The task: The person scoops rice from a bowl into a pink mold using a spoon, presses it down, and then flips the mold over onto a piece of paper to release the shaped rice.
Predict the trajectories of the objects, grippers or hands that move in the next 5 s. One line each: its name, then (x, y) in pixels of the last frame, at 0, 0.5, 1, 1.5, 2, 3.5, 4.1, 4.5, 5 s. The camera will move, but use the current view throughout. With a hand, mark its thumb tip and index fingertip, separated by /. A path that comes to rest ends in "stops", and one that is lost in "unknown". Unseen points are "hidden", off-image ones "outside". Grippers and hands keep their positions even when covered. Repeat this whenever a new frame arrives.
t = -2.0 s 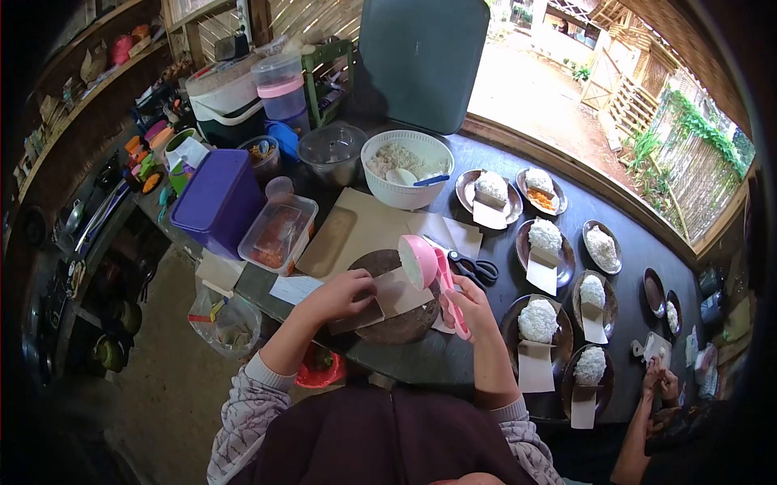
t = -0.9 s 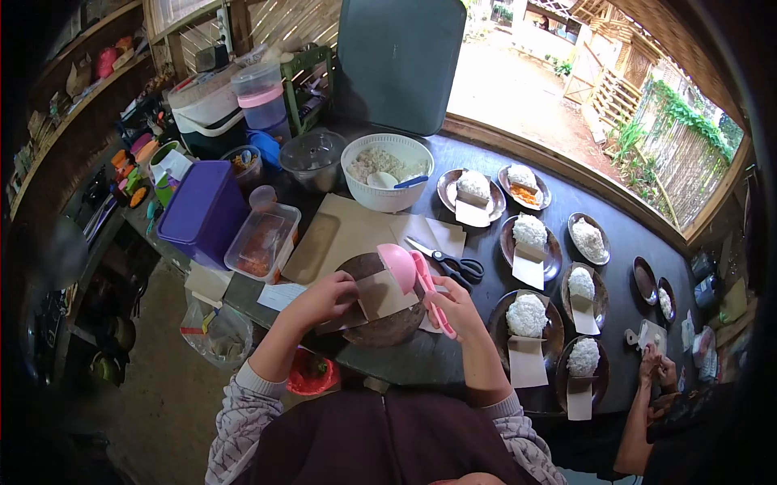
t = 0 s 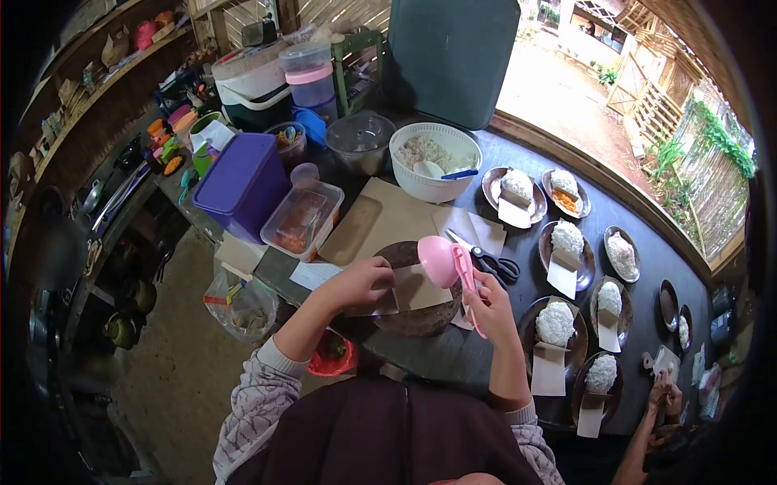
pink rice mold with handle: (449, 270) (428, 285) (429, 286) (472, 267) (455, 277) (432, 283) (423, 287) stops
left hand: (386, 288)/(391, 281) (385, 285)/(389, 281) (388, 291)/(392, 282) (386, 304)/(382, 285) stops
right hand: (466, 289)/(467, 272) (446, 309)/(447, 286) (449, 308)/(451, 283) (486, 286)/(489, 265) (471, 294)/(474, 274) (455, 304)/(458, 278) (444, 313)/(441, 289) (440, 311)/(435, 286) (438, 309)/(435, 287)

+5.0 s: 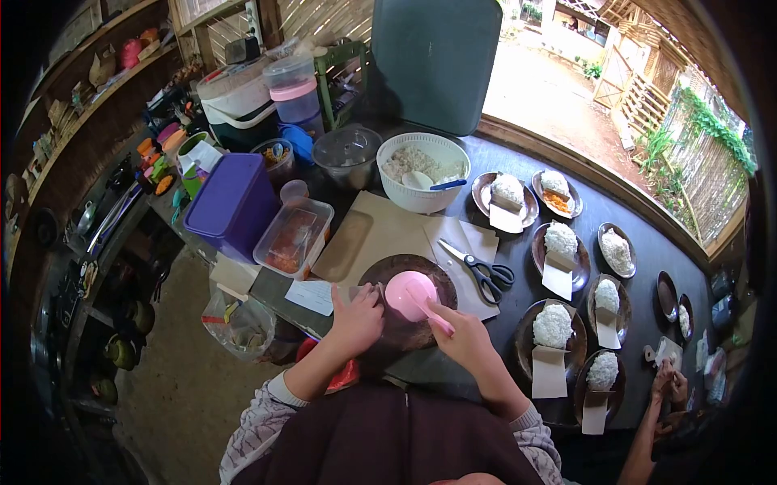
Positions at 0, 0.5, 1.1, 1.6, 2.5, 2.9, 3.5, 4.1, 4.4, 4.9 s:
pink rice mold with handle: (416, 299) (415, 299) (416, 299) (415, 299) (418, 301) (419, 300) (431, 287) (464, 270) (459, 275) (459, 276)
left hand: (379, 318)/(377, 306) (378, 318)/(376, 307) (379, 318)/(377, 304) (380, 317)/(378, 306) (380, 316)/(376, 310) (381, 317)/(377, 309) (381, 316)/(380, 297) (392, 319)/(388, 301) (395, 318)/(392, 299) (403, 316)/(398, 299)
right hand: (434, 321)/(429, 299) (434, 321)/(428, 300) (437, 322)/(433, 298) (430, 320)/(428, 300) (432, 326)/(427, 297) (433, 325)/(429, 299) (451, 312)/(454, 285) (473, 290)/(476, 277) (468, 292)/(470, 281) (468, 291)/(468, 282)

